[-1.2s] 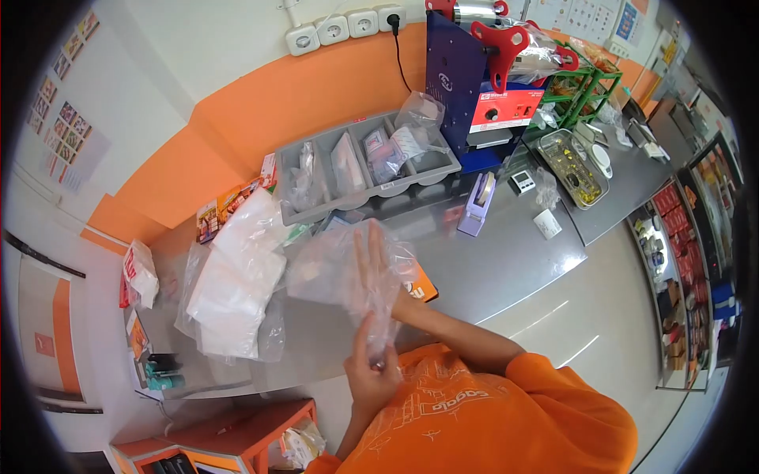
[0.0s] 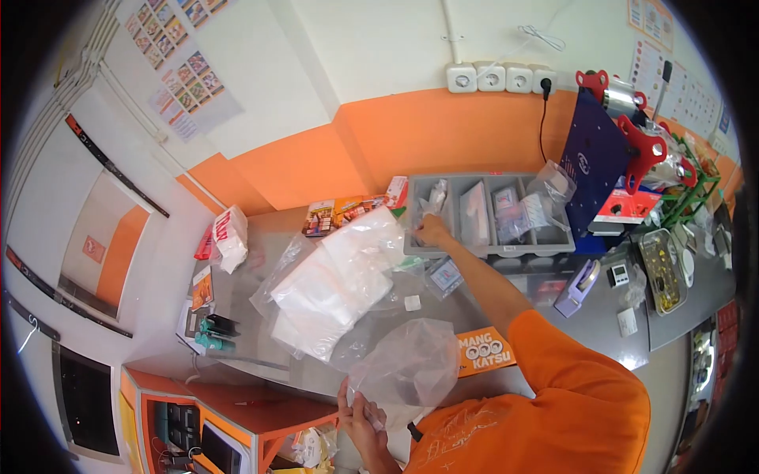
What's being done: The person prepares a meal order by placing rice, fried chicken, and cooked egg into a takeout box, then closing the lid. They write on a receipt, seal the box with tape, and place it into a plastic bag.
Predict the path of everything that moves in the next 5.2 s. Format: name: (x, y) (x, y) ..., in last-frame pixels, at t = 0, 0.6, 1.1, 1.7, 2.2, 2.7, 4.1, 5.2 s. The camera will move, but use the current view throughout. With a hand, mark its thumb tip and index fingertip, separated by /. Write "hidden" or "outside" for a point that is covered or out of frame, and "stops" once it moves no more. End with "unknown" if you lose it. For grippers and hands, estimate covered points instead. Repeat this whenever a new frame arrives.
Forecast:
clear plastic carrier bag: (406, 367) (411, 362) (414, 362) (419, 356) (404, 374) (417, 366) (410, 369) (459, 357)
orange Mang Katsu takeout box: (483, 351) (483, 351) (483, 351) (483, 351) (483, 351) (483, 351) (533, 367) (540, 417)
small clear plastic cutlery packet: (429, 211) (442, 192) (447, 196) (448, 219) stops
left hand: (359, 392)/(347, 378) (361, 383)/(350, 369) (367, 384)/(358, 370) (386, 382)/(379, 366) (363, 384)/(359, 370) (395, 386)/(384, 366) (408, 417)/(397, 414) (465, 402)/(472, 376)
right hand: (414, 232)/(420, 226) (456, 164)/(455, 163) (465, 164)/(461, 170) (397, 371)/(391, 361) (472, 364)/(469, 341) (434, 394)/(423, 383) (540, 371)/(559, 364) (553, 421)/(550, 388)

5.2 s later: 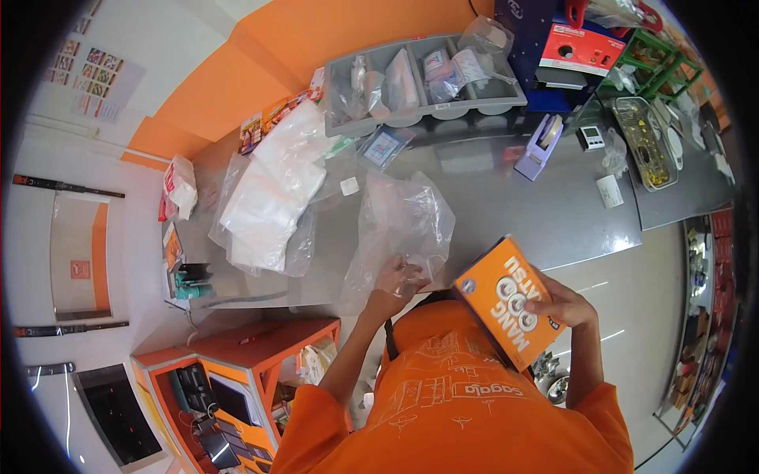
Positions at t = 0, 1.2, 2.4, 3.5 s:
clear plastic carrier bag: (400, 235) (435, 195) stops
orange Mang Katsu takeout box: (511, 302) (453, 312) (462, 288) (464, 288)
left hand: (421, 287)/(421, 255) (434, 197)/(450, 204) (444, 254)/(445, 246) (445, 258)/(440, 244)
right hand: (523, 307)/(517, 263) (460, 313)/(446, 266) (468, 285)/(459, 254) (455, 280)/(449, 243)

